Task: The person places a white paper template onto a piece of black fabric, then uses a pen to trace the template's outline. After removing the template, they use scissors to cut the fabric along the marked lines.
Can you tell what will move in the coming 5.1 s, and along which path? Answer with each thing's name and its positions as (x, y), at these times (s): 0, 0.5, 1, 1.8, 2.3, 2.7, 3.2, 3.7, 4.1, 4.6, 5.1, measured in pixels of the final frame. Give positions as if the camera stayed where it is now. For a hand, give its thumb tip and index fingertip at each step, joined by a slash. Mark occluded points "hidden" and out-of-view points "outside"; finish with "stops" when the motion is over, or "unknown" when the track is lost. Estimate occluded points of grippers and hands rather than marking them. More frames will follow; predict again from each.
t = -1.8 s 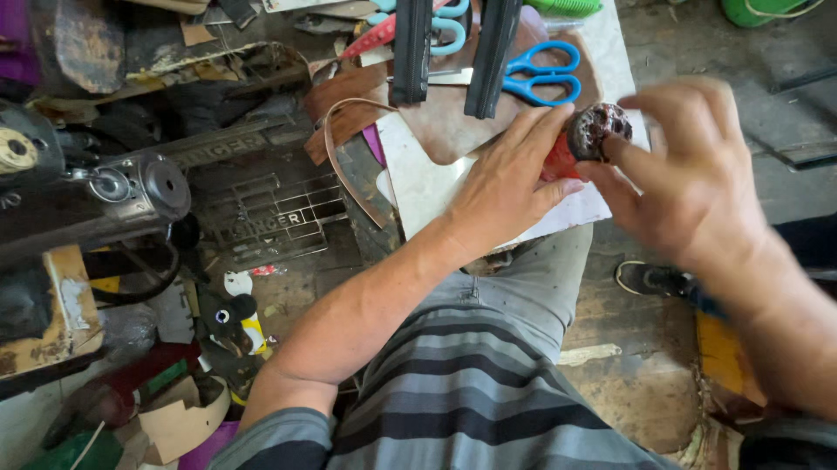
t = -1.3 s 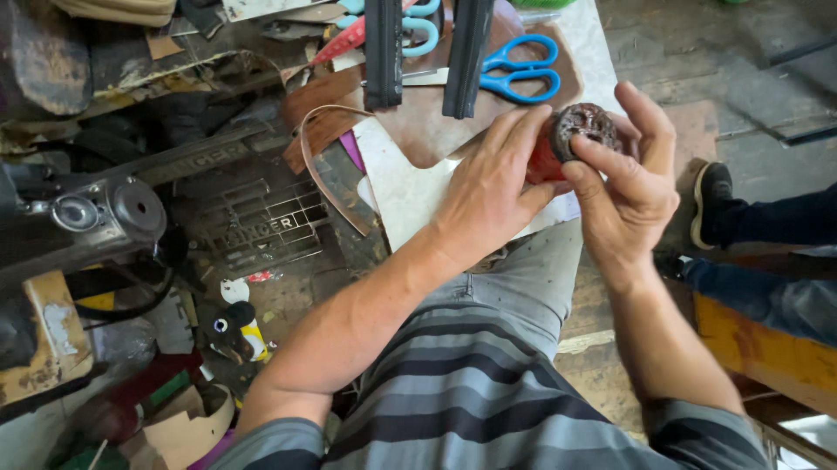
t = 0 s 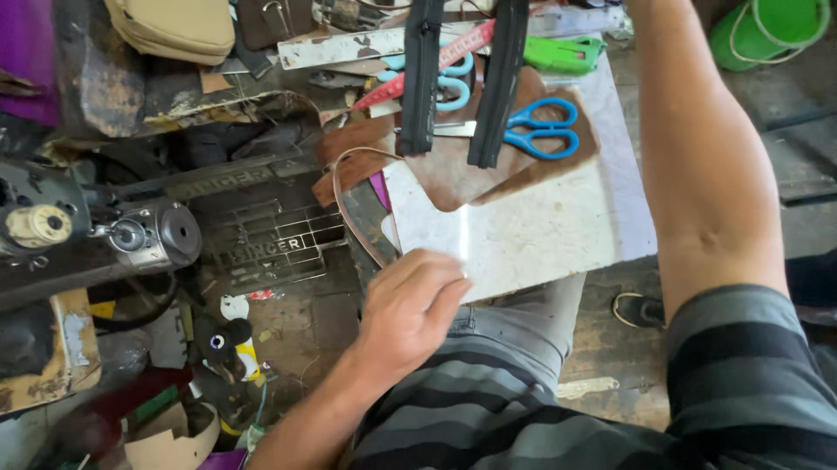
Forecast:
white paper template: (390, 232) (390, 232) (390, 232) (388, 259) (361, 311) outside outside outside outside outside hidden
left hand: (476, 282)/(477, 289) (418, 336)/(411, 354) (386, 325)/(389, 326) (371, 241)/(372, 253) (306, 328)/(302, 332) outside outside outside outside outside unknown

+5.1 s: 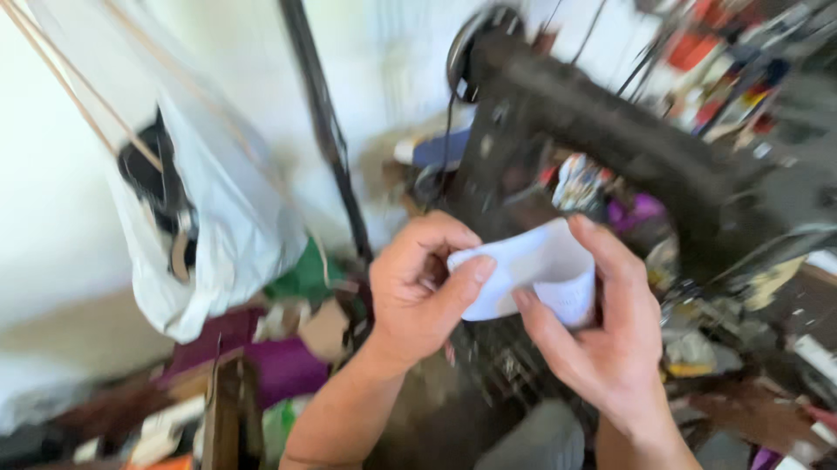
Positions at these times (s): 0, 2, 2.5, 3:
white paper template: (530, 272) (730, 189) (763, 213) (770, 177)
left hand: (482, 262)/(469, 245) outside unknown
right hand: (527, 294)/(589, 227) (725, 206)/(764, 135) (732, 223)/(758, 157) (765, 180)/(808, 121)

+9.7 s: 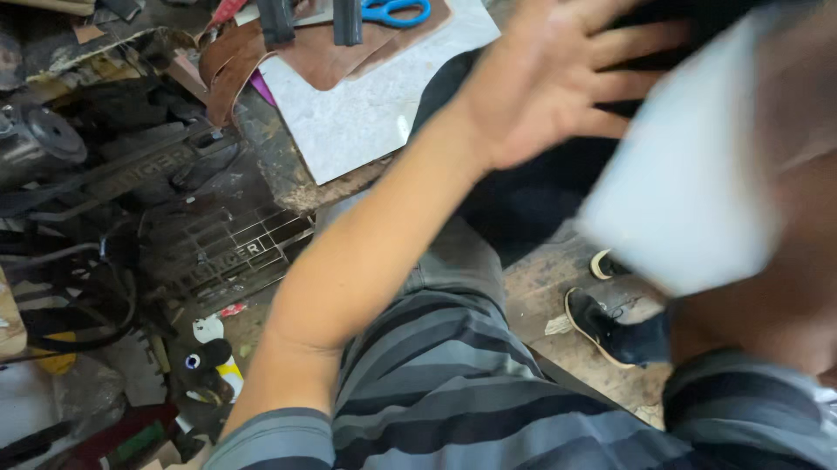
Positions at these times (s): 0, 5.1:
black fabric piece: (536, 189) (502, 148)
left hand: (587, 8)/(661, 13) (336, 212)/(322, 235)

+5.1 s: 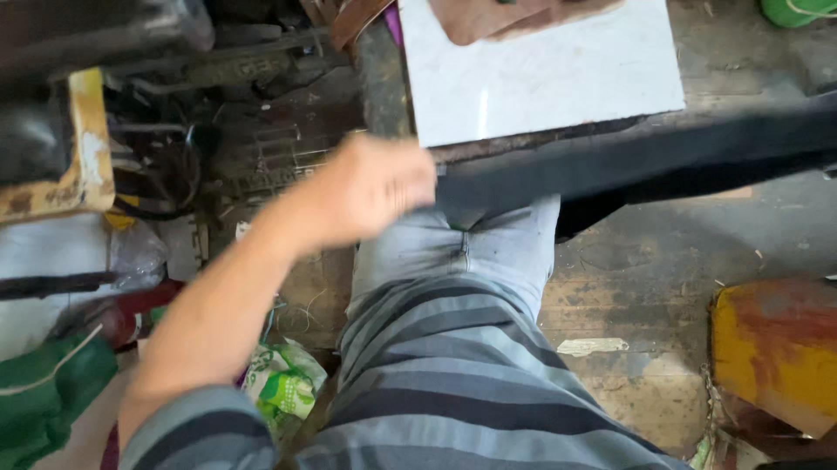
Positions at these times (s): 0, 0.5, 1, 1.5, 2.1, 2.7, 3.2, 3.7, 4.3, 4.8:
white paper template: hidden hidden (796, 74) (498, 58) (494, 66) (510, 64) (531, 65) (526, 60) (516, 62) (517, 57)
black fabric piece: (628, 163) (599, 83) (537, 75) (549, 7) (533, 117) (606, 84) (561, 111) (548, 110) (544, 109) (549, 104)
left hand: (424, 172)/(403, 190) (417, 61)/(406, 75) (417, 24)/(415, 34) (417, 41)/(439, 9) (470, 98)/(464, 34) (466, 105)/(480, 69) (489, 109)/(487, 63) (465, 77)/(453, 57) (453, 69)/(449, 64) (455, 64)/(452, 58)

